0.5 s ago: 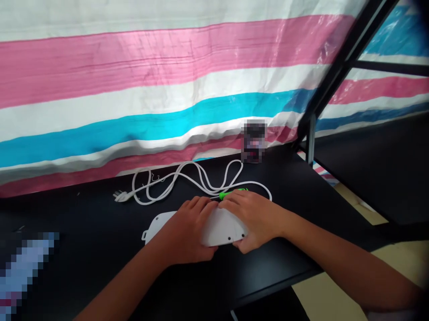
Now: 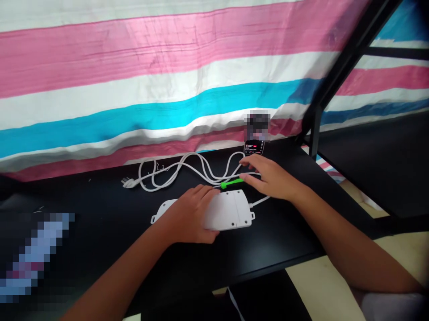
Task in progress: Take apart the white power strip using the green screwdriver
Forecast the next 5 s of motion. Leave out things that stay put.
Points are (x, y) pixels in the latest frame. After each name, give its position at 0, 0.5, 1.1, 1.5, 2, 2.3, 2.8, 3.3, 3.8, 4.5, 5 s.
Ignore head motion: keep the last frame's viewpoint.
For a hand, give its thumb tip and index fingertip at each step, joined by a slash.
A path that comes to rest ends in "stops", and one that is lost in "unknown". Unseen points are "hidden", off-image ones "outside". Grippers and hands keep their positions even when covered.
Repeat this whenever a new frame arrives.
green and black screwdriver: (227, 185) (226, 174) (279, 174) (272, 186) (274, 197) (273, 194) (269, 196) (271, 193) (274, 200) (271, 199) (279, 203)
left hand: (212, 230)/(221, 195) (214, 231)/(221, 197) (218, 228)/(223, 195) (218, 229)/(223, 196) (216, 231)/(223, 197) (217, 231)/(224, 198) (218, 231)/(226, 199) stops
right hand: (242, 180)/(238, 168) (237, 176)/(237, 168) (310, 135)/(284, 150) (294, 155)/(272, 162) (300, 200)/(270, 189) (298, 191)/(264, 184) (287, 177)/(255, 194) (309, 172)/(265, 180) (302, 180)/(270, 188) (301, 190)/(269, 185) (315, 174)/(278, 200)

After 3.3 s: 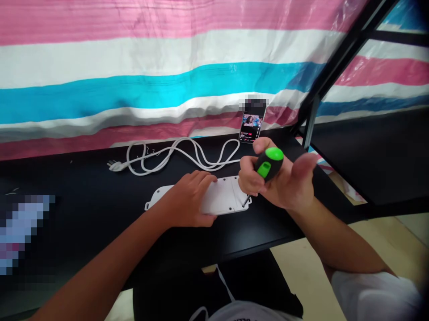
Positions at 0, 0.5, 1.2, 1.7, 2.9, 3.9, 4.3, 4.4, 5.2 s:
green and black screwdriver: (263, 172) (266, 179) (264, 177) (271, 181) (278, 176) (295, 165) (289, 167) stops
right hand: (304, 150)/(259, 161) (296, 159)/(263, 169) (294, 168)/(262, 165) (310, 152)/(270, 180) (331, 135)/(273, 178) (363, 120)/(316, 158) (349, 127)/(308, 160) (348, 127)/(306, 159) (356, 123)/(306, 154)

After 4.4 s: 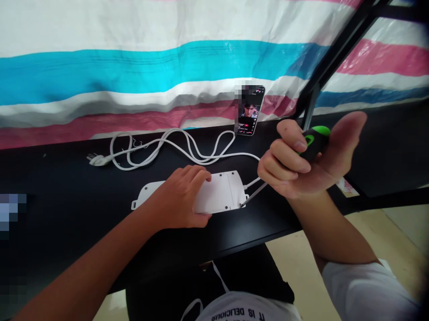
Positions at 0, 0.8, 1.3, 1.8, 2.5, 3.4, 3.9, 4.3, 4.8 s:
green and black screwdriver: (292, 160) (292, 158) (292, 160) (301, 160) (300, 161) (291, 156) (290, 157) (286, 156) (292, 149)
right hand: (368, 110)/(310, 151) (378, 105)/(310, 145) (381, 113)/(311, 150) (390, 110)/(321, 150) (386, 113)/(324, 154) (357, 107)/(308, 142) (354, 108)/(307, 143) (345, 101)/(301, 144) (357, 94)/(310, 137)

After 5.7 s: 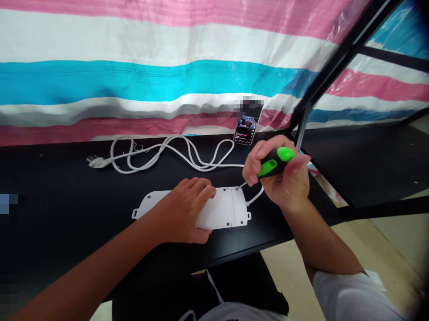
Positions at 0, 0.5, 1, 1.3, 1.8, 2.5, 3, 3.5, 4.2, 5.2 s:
green and black screwdriver: (267, 169) (268, 165) (264, 169) (269, 169) (280, 170) (273, 178) (264, 168) (279, 171) (275, 172) (249, 175)
right hand: (308, 147)/(264, 158) (312, 139)/(267, 153) (294, 167)/(271, 157) (319, 159)/(270, 158) (372, 143)/(288, 163) (300, 190)/(280, 184) (330, 139)/(267, 158) (372, 126)/(287, 172) (383, 133)/(290, 177) (278, 176)/(257, 158)

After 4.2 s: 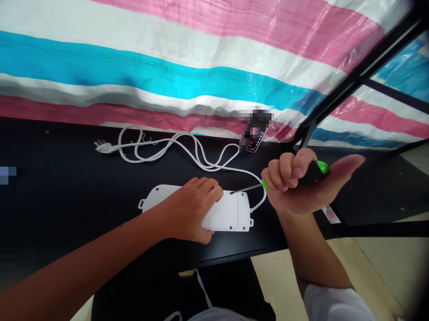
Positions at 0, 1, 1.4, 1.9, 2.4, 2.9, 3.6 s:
green and black screwdriver: (287, 178) (268, 177) (266, 179) (262, 177) (265, 179) (275, 185) (289, 181)
right hand: (391, 155)/(302, 184) (299, 179)/(274, 163) (305, 178)/(274, 165) (303, 159)/(261, 167) (301, 171)/(265, 165) (337, 157)/(283, 178) (366, 149)/(300, 176)

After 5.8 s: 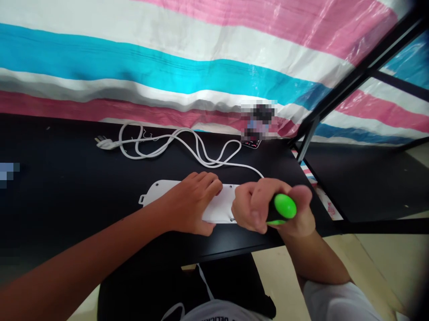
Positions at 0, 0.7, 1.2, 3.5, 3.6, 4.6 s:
white power strip: (196, 202) (197, 202) (197, 202) (200, 214) (199, 209) (202, 208)
green and black screwdriver: (270, 210) (271, 207) hidden hidden (281, 143) (268, 216)
left hand: (210, 219)/(218, 198) (211, 219)/(217, 197) (210, 219)/(215, 197) (212, 232)/(220, 206) (211, 229)/(218, 203) (214, 231)/(223, 201)
right hand: (310, 186)/(259, 219) (311, 190)/(273, 217) unknown

